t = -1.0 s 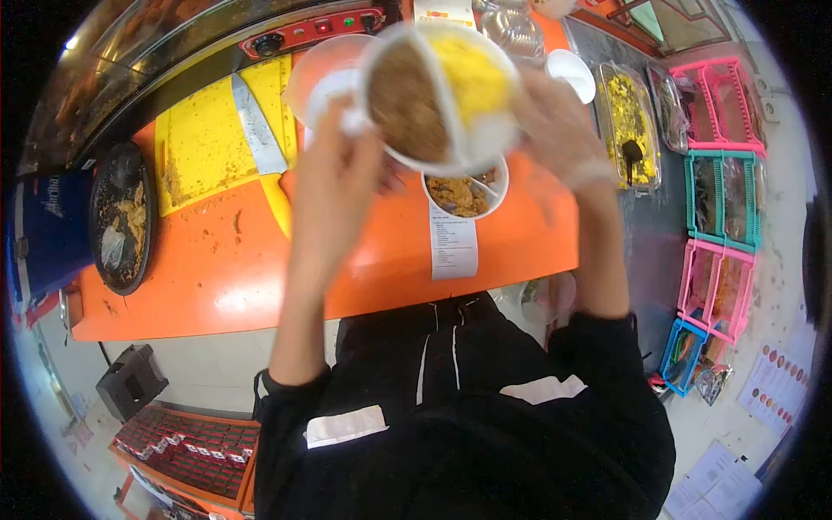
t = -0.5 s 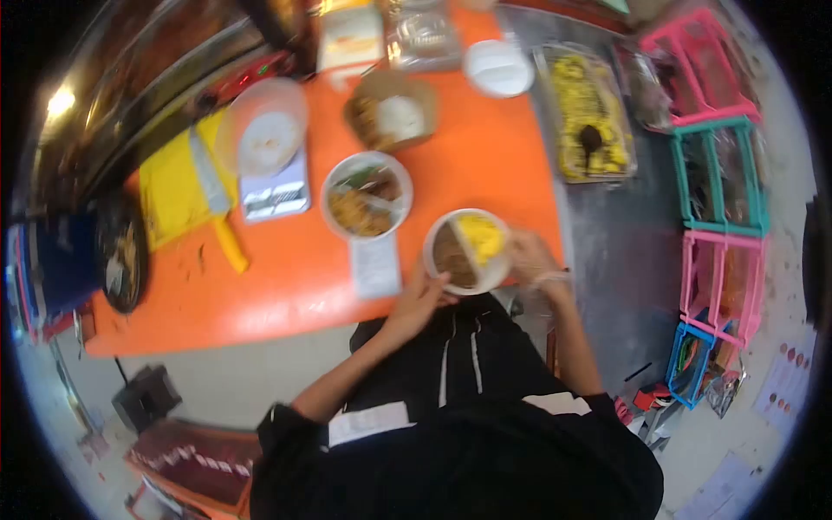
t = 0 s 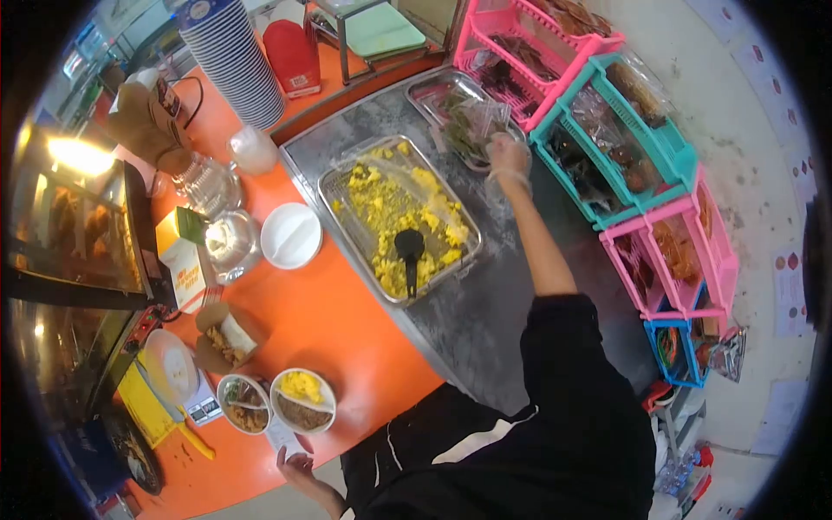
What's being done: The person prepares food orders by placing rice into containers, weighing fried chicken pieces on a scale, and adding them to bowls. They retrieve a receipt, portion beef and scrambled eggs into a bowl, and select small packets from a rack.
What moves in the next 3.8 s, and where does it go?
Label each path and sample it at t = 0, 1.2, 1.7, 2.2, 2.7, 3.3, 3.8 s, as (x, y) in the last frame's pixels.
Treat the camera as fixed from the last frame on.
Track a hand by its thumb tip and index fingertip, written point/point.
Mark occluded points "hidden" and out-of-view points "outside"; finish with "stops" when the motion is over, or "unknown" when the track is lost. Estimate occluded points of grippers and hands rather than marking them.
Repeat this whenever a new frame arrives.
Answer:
left hand: (284, 462)/(282, 448) (323, 375)/(310, 364) (331, 373)/(329, 366) (322, 378)/(323, 370) (324, 405)/(325, 391) (330, 460)/(327, 450) (337, 449)/(339, 438)
right hand: (493, 140)/(495, 137) (584, 171)/(584, 167) (571, 162)/(569, 155) (569, 153)/(574, 155) (575, 163)/(575, 151) (588, 148)/(582, 152) (560, 166)/(557, 152)

